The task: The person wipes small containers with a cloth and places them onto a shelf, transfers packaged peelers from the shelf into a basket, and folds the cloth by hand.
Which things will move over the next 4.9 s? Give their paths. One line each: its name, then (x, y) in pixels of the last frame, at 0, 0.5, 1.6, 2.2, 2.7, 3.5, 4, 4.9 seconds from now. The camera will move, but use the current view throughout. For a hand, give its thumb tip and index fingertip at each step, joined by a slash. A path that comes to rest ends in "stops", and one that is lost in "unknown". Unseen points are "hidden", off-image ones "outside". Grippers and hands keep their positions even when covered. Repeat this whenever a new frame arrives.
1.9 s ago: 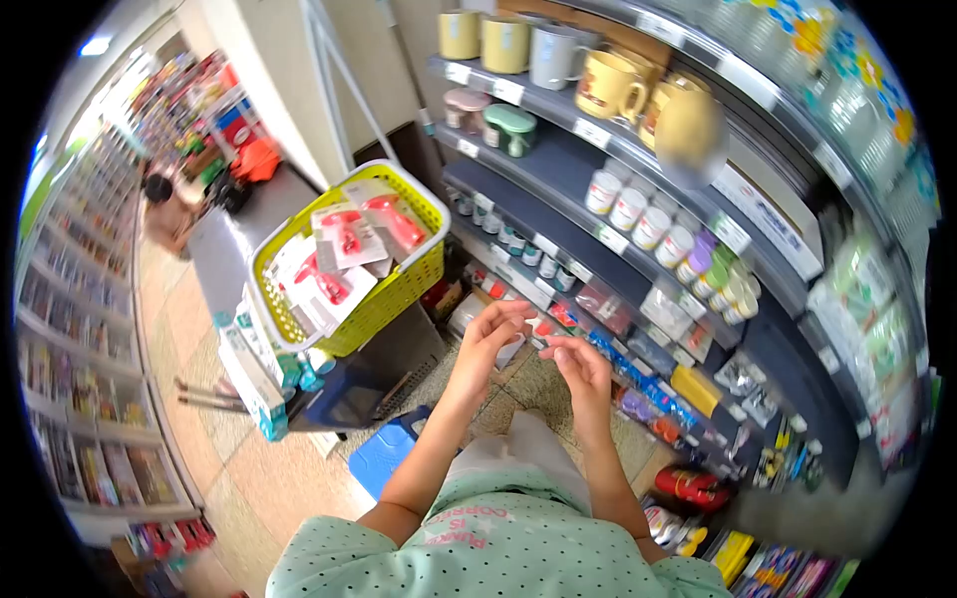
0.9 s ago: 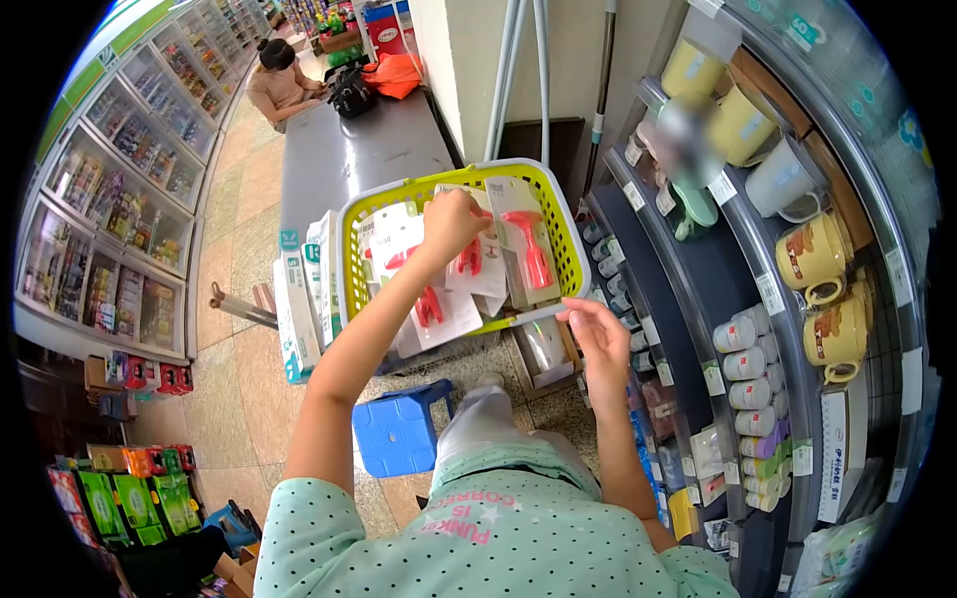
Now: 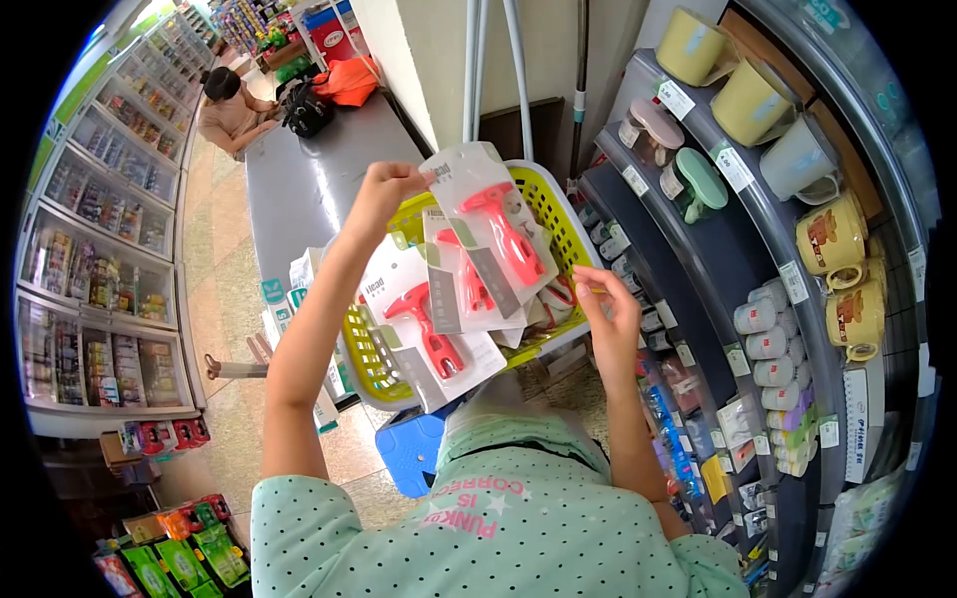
gray cloth with red trim: (555, 300) (555, 300) (555, 300) (555, 300) (566, 302) (653, 298) (710, 352) (763, 560)
packaged red peeler: (495, 229) (426, 264) (434, 295) stops
packaged red peeler: (468, 278) (468, 278) (491, 271) (502, 272) stops
left hand: (429, 176)/(431, 189) (355, 214)/(353, 230) (486, 246)/(483, 243) (560, 290)/(551, 285) (553, 293)/(544, 287) (658, 269)/(684, 265) (713, 278)/(745, 297) (758, 522)/(774, 507)
right hand: (583, 285)/(578, 269) (504, 319)/(500, 284) (532, 339)/(530, 301) (636, 348)/(644, 319) (633, 341)/(642, 310) (635, 304)/(663, 270) (717, 351)/(713, 326) (772, 542)/(782, 532)

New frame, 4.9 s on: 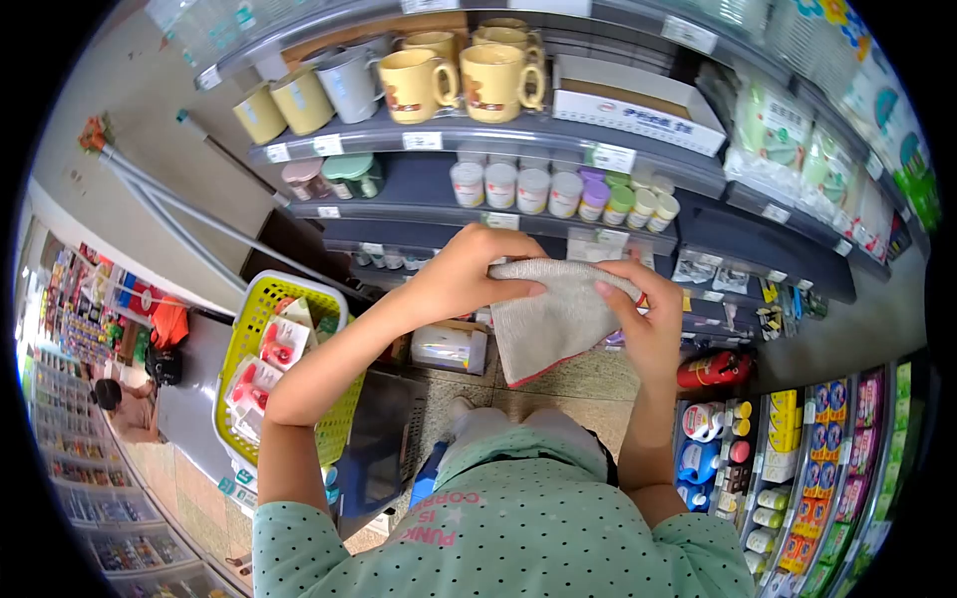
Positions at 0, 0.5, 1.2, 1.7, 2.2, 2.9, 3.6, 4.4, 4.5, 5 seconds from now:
gray cloth with red trim: (553, 314) (650, 319) (707, 331) (689, 322) (678, 348) (649, 387) (670, 384) (695, 351) (695, 352) (673, 358)
left hand: (538, 294)/(541, 266) (671, 284)/(656, 271) (702, 322)/(688, 296) (621, 325)/(627, 273) (586, 333)/(582, 330) (598, 306)/(614, 300) (678, 353)/(696, 347) (644, 385)/(658, 354) (640, 380)/(651, 352) (642, 338)/(632, 303)
right hand: (599, 286)/(596, 268) (690, 342)/(723, 290) (737, 326)/(744, 316) (745, 311)/(754, 303) (757, 323)/(757, 321) (723, 416)/(713, 420) (697, 358)/(711, 325) (728, 346)/(732, 331) (731, 344)/(737, 330) (718, 331)/(725, 321)

